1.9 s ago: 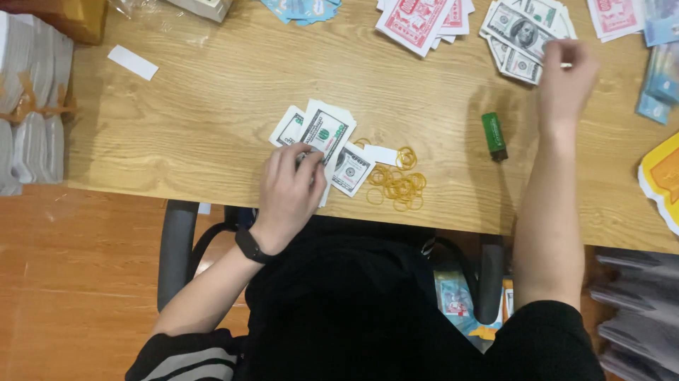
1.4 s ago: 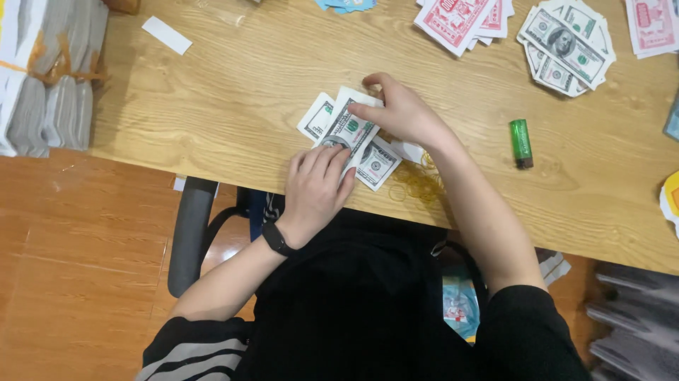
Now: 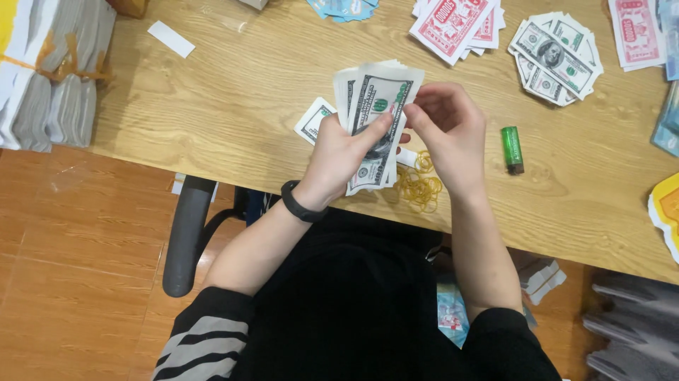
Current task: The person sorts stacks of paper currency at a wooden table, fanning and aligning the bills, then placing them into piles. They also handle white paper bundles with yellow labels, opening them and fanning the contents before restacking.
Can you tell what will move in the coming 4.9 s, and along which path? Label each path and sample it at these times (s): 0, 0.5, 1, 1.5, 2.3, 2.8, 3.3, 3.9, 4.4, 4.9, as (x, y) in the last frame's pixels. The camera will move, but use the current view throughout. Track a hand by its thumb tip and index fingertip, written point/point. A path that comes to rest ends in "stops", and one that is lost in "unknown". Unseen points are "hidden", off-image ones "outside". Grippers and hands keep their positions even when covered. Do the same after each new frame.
stack of dollar bills: (377, 129) (389, 137) (393, 144) (390, 141) (399, 129) (395, 139) (395, 135) (443, 131) (428, 78) (433, 96)
left hand: (408, 114)/(405, 120) (369, 104)/(392, 138) (368, 124)/(378, 156) (377, 103)/(394, 134) (369, 109)/(377, 140) (373, 108)/(380, 117) (353, 97)/(366, 94) (337, 108)/(336, 87) (408, 96)/(407, 71) (412, 99)/(419, 88)
right hand: (405, 106)/(417, 91) (416, 101)/(416, 106) (414, 102)/(409, 106) (414, 100)/(411, 105) (433, 102)/(433, 102) (401, 111)/(406, 104) (402, 110)/(405, 100) (458, 109)/(455, 102) (445, 83)/(451, 72) (438, 102)/(441, 88)

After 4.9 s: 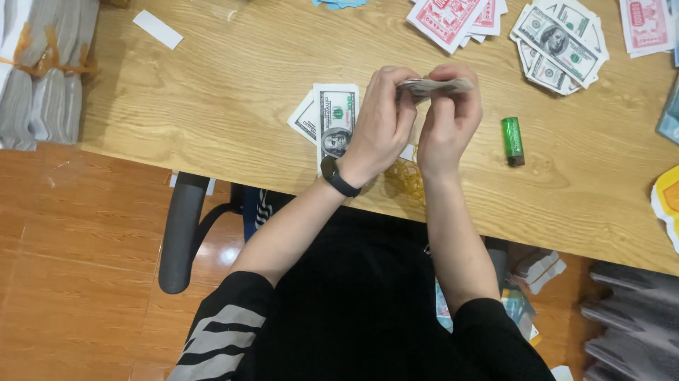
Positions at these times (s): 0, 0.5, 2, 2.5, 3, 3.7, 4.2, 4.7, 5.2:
stack of dollar bills: (430, 88) (423, 83) (562, 51) stops
stack of dollar bills: (336, 132) (336, 132) (337, 127) (358, 114) (382, 109) (381, 128) (379, 77) (354, 86) (411, 68)
thin stack of dollar bills: (306, 119) (306, 119) (306, 119) (332, 103) (345, 93) (357, 110) hidden hidden hidden
left hand: (408, 92)/(415, 80) (407, 88)/(407, 78) (330, 155)/(341, 145) (317, 114)/(325, 118) (336, 104)/(336, 125) (353, 121)/(338, 132) (344, 91)/(346, 71) (332, 84)/(339, 79) (357, 77)/(351, 58)
right hand: (435, 95)/(438, 80) (425, 89)/(426, 72) (345, 117)/(358, 107) (355, 111)/(359, 112) (396, 93)/(396, 98) (392, 107)/(393, 106) (392, 84)/(391, 77) (358, 104)/(357, 73) (453, 86)/(454, 88)

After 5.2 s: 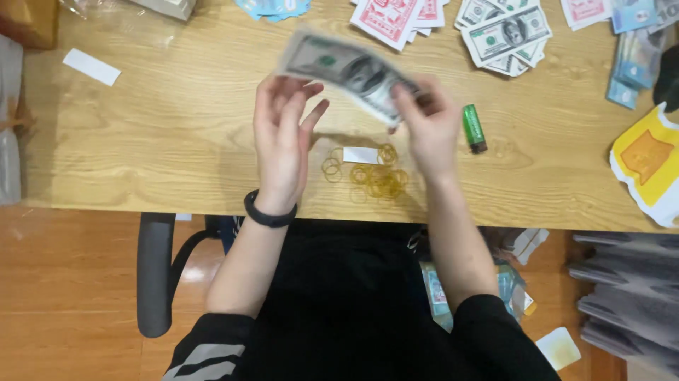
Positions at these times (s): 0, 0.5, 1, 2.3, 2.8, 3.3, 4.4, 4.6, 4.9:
stack of dollar bills: (355, 74) (504, 31) (499, 25) stops
green lighter: (474, 128) (474, 128) (484, 139) hidden hidden hidden hidden hidden hidden
tied bundle of white and yellow paper: outside outside outside outside outside outside (228, 111) (233, 113) (243, 117)
yellow cover sheet with red seal: hidden hidden hidden outside outside outside (225, 122) (232, 125) (245, 133)
left hand: (299, 94)/(291, 75) (347, 165)/(334, 127) (341, 161)/(364, 141) (242, 157)/(250, 145) outside outside (172, 143)/(156, 112) (206, 150)/(201, 125) (233, 123)/(222, 118)
right hand: (400, 87)/(402, 88) (533, 47)/(542, 52) (483, 147)/(491, 124) unknown

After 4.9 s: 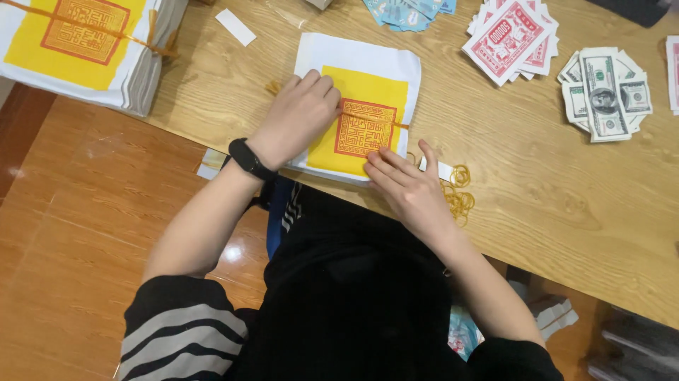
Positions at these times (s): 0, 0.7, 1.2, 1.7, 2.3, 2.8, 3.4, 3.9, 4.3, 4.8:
tied bundle of white and yellow paper: (353, 109) (350, 108) (337, 103) (331, 100) (338, 99) (351, 97) (465, 156) (478, 160) (476, 160) (493, 163)
yellow cover sheet with red seal: (361, 122) (365, 116) (365, 133) (520, 313) hidden hidden hidden hidden hidden hidden
sheaf of white sheets with yellow square: hidden hidden hidden (330, 105) (330, 102) (340, 101) (434, 158) (438, 156) (437, 151) (443, 157)
left hand: (339, 112)/(332, 105) (342, 100)/(334, 98) (329, 91)/(323, 92) (320, 98)/(318, 98) (281, 94)/(267, 85) (299, 115)/(288, 115) (391, 169)/(374, 154) (425, 221)/(442, 187) (427, 208)/(440, 185) (431, 195)/(438, 189)
right hand: (370, 180)/(363, 167) (339, 174)/(338, 153) (382, 171)/(370, 175) (585, 316)/(572, 312) (508, 290)/(512, 311) (394, 116)/(411, 96) (488, 189)/(517, 165) (478, 217)/(508, 178) (515, 193)/(475, 175) (470, 204)/(479, 175)

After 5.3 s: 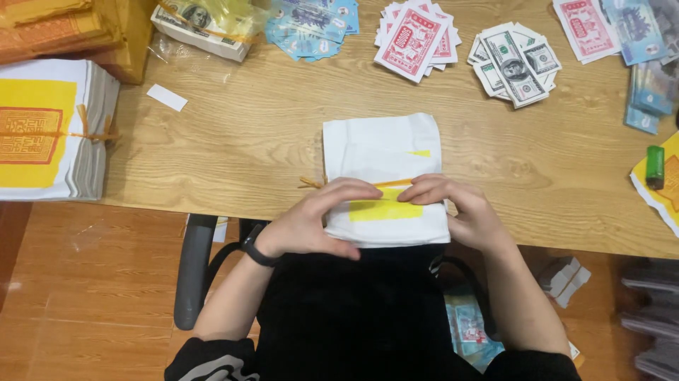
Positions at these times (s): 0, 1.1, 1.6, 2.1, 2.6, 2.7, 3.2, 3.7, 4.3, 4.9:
sheaf of white sheets with yellow square: (384, 203) (420, 158) (397, 112) (420, 133) (422, 139) (421, 139) (422, 139) (419, 141) (415, 117) (296, 170)
sheaf of white sheets with yellow square: hidden hidden hidden hidden hidden hidden hidden hidden (249, 128) (228, 197)
left hand: (357, 259)/(373, 198) (373, 139)/(388, 145) (392, 146)/(392, 88) (418, 155)/(416, 102) (410, 154)/(415, 110) (410, 154)/(414, 110) (410, 157)/(413, 109) (409, 157)/(409, 107) (214, 116)/(221, 89) (246, 148)/(258, 135)
right hand: (412, 218)/(414, 205) (442, 148)/(456, 132) (429, 143)/(426, 115) (431, 136)/(430, 111) (434, 136)/(431, 112) (434, 137)/(430, 113) (436, 136)/(432, 111) (431, 134)/(432, 115) (484, 102)/(482, 92) (304, 120)/(302, 120)

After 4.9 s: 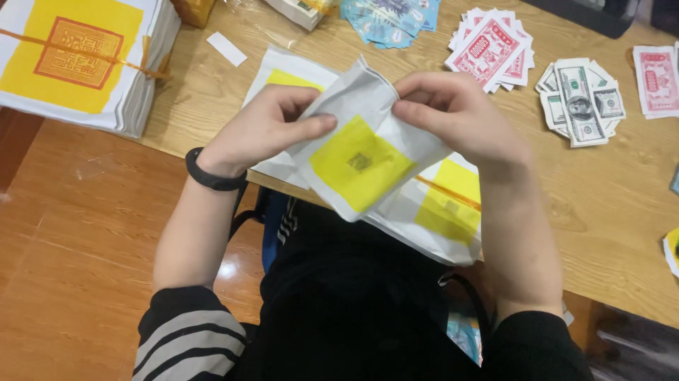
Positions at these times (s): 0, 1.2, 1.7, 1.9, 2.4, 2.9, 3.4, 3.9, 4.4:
tied bundle of white and yellow paper: (433, 193) (433, 193) (433, 193) (433, 193) (450, 184) (454, 185) (454, 164) stops
sheaf of white sheets with yellow square: (363, 157) (283, 114) stops
sheaf of white sheets with yellow square: (451, 201) (451, 201) (451, 201) (451, 201) (456, 197) (440, 227) (426, 253) (452, 200) (484, 186)
left hand: (329, 123)/(337, 112) (241, 83)/(230, 64) (434, 238)/(447, 230) (420, 238)/(434, 215) (396, 207)/(411, 189) (400, 223)/(404, 192) (380, 247)/(389, 202) (401, 182)/(413, 132) (485, 221)/(492, 167)
right hand: (393, 108)/(388, 108) (376, 92)/(373, 75) (513, 197)/(501, 208) (471, 239)/(473, 228) (423, 249)/(435, 223) (431, 281)/(427, 267) (483, 262)/(472, 256) (509, 209)/(500, 195) (495, 208)/(496, 177)

